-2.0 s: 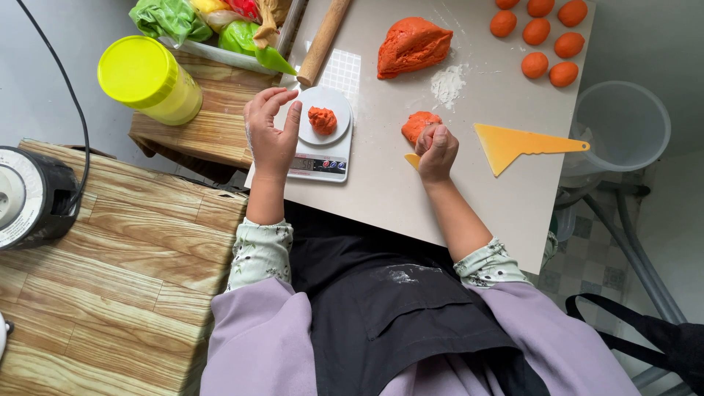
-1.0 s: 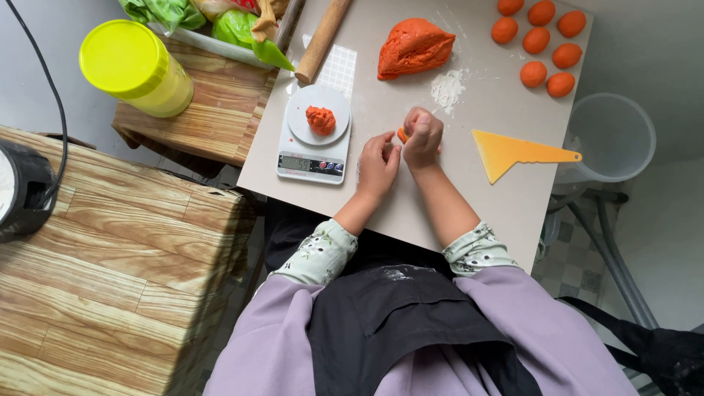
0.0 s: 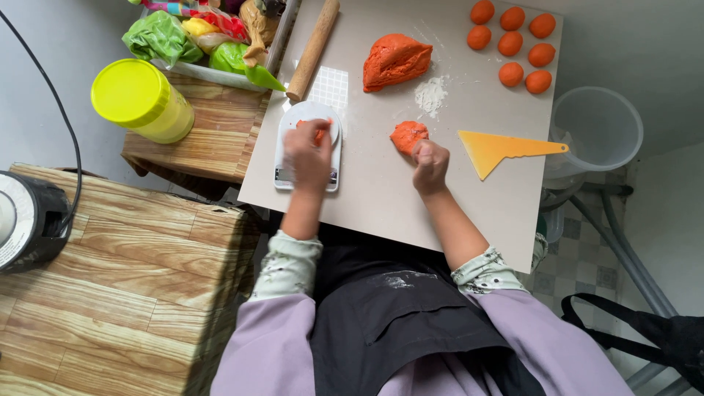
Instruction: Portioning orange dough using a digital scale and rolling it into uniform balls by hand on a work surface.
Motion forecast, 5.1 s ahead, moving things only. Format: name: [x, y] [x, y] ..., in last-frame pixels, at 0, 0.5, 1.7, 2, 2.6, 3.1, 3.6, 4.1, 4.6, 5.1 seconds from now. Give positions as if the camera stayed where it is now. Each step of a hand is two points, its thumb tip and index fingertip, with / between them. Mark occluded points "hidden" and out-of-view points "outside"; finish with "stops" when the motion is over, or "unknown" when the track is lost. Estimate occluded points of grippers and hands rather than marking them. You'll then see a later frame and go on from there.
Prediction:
small orange dough portion: [315, 132] [313, 133] [317, 128] [305, 120] [360, 153] [385, 173] [388, 142] [414, 153] [407, 156] [433, 164]
medium orange dough lump: [409, 136] [409, 136] [406, 133] [388, 111] stops
small yellow plastic scraper: hidden hidden [418, 150] [398, 120] [452, 120] [494, 120] stops
left hand: [326, 132]/[328, 128] [293, 126]/[292, 108] [330, 124]/[317, 129] [298, 100]/[301, 116] [346, 124]/[362, 143] [380, 144]/[390, 149] [364, 125]/[389, 128] [425, 143]/[418, 125] [378, 133]/[405, 157] [440, 164]/[437, 158]
right hand: [424, 146]/[417, 166] [415, 148]/[411, 165] [458, 111]/[437, 129] [441, 84]/[422, 102] [435, 135]/[434, 134] [426, 134]/[436, 111] [429, 117]/[425, 109] [416, 145]/[414, 155] [415, 169]/[416, 166] [463, 154]/[432, 166]

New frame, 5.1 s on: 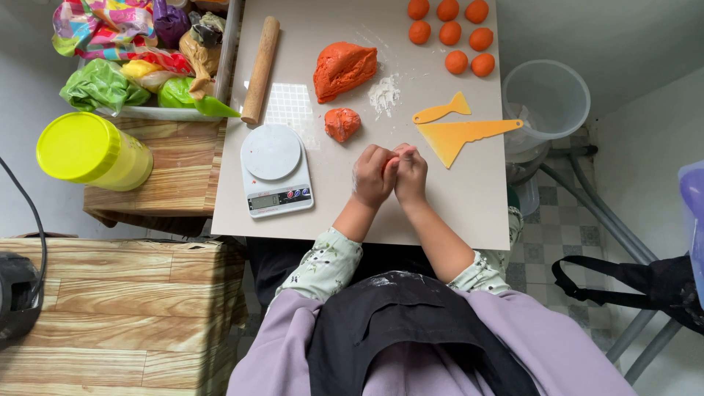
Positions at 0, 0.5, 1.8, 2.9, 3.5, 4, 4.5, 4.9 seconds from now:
small orange dough portion: [393, 163] [395, 156] [388, 167] [389, 164] [386, 172] [390, 167] [379, 161] [404, 152]
left hand: [398, 162]/[395, 156] [351, 147]/[363, 146] [366, 140]/[375, 166] [370, 144]/[375, 156] [392, 150]/[381, 166] [365, 156]/[372, 150] [380, 135]/[380, 163] [376, 154]/[374, 138]
right hand: [417, 148]/[392, 165] [404, 153]/[406, 136] [395, 185]/[402, 160] [397, 168]/[400, 170] [436, 145]/[395, 168] [398, 140]/[405, 160] [399, 140]/[397, 132] [417, 131]/[401, 149]

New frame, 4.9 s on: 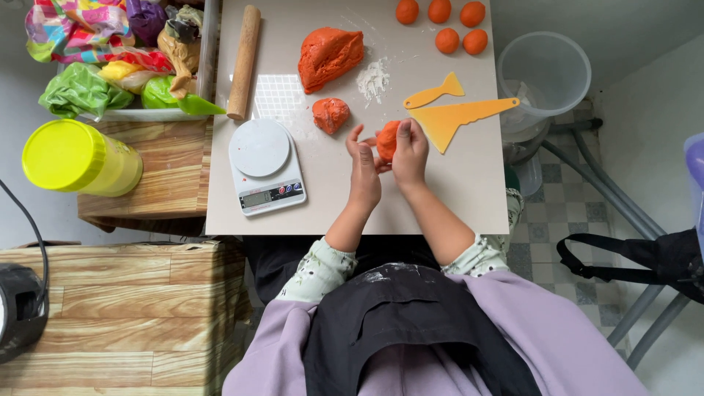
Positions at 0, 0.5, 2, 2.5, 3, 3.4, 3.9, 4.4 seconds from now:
small orange dough portion: [391, 141] [374, 148] [387, 140] [402, 186] [400, 173] [398, 162] hidden hidden
left hand: [361, 144]/[361, 127] [372, 123]/[372, 127] [354, 148]/[343, 124] [338, 147]/[336, 127] [330, 149]/[334, 131] [329, 141]/[332, 124] [313, 149]/[323, 128] [320, 138]/[327, 121]
right hand: [402, 118]/[388, 137] [377, 134]/[365, 138] [366, 137]/[381, 130] [386, 187]/[401, 179] [364, 133]/[373, 135] [372, 162]/[390, 152] [357, 143]/[371, 150] [349, 109]/[366, 103]

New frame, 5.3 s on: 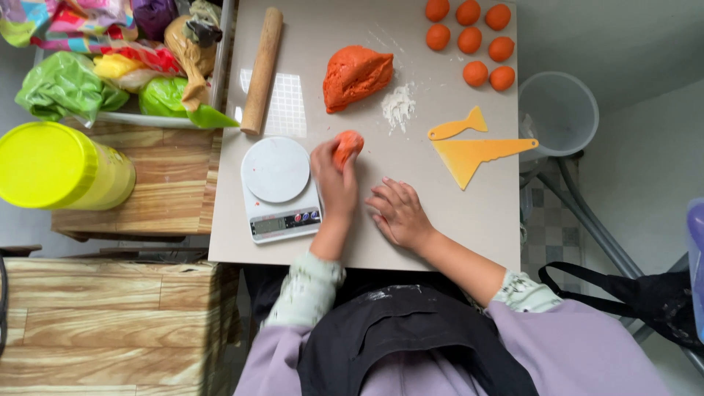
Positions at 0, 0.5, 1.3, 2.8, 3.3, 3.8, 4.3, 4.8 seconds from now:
small orange dough portion: hidden hidden hidden [426, 193] [404, 178] [383, 165] [383, 165] hidden
medium orange dough lump: [348, 147] [297, 88] [308, 96] stops
left hand: [352, 154]/[337, 141] [310, 92]/[287, 86] [371, 208]/[360, 183] [365, 213]/[346, 181] [363, 208]/[345, 178] [359, 210]/[346, 181] [353, 201]/[342, 174] [354, 205]/[343, 178]
right hand: [374, 218]/[369, 202] [335, 139]/[347, 138] [313, 123]/[328, 118] [417, 195]/[415, 189] [345, 154]/[364, 148] [388, 151]/[378, 135] [398, 98]/[398, 85] [361, 186]/[358, 166]

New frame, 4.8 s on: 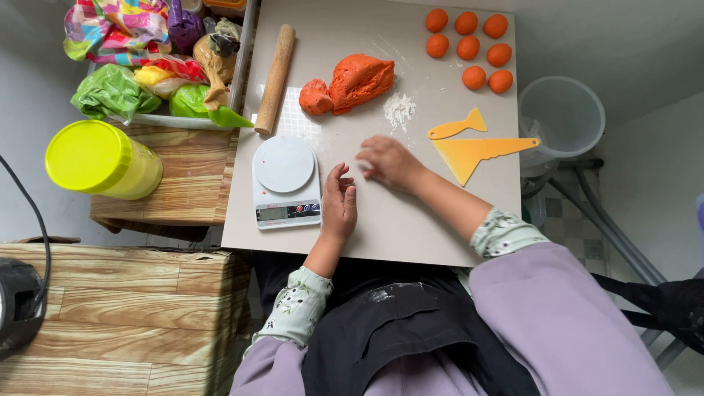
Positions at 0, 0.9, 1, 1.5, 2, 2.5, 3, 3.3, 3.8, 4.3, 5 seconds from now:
small orange dough portion: hidden hidden hidden hidden hidden [416, 172] [399, 142] [394, 157] [384, 184] stops
right hand: [359, 173]/[357, 156] [350, 143]/[362, 105] [348, 129]/[365, 95] [405, 212]/[419, 210] [352, 111]/[371, 117] [404, 162]/[413, 172] [386, 127]/[407, 100] [386, 165]/[377, 133] [402, 138]/[427, 108] [395, 87]/[390, 80] [391, 187]/[401, 186]

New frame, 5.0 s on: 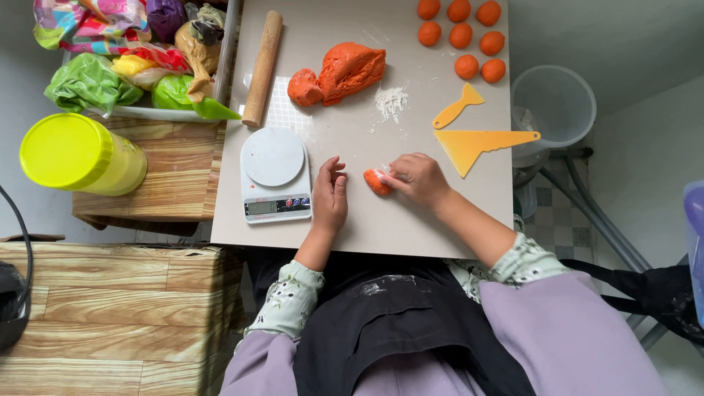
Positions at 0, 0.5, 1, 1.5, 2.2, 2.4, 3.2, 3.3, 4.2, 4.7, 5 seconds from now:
small orange dough portion: [378, 181] hidden hidden hidden [391, 191] [395, 191] [410, 195] [409, 194] [400, 187] [398, 170] [397, 160]
right hand: [383, 179]/[393, 178] [332, 156]/[339, 140] [373, 201]/[379, 187] [351, 125]/[361, 135] [363, 194]/[382, 185] [343, 164]/[363, 148] [395, 192]/[397, 187] [383, 185]/[385, 181] [386, 188]/[393, 182] [341, 137]/[359, 139] [370, 158]/[391, 158]

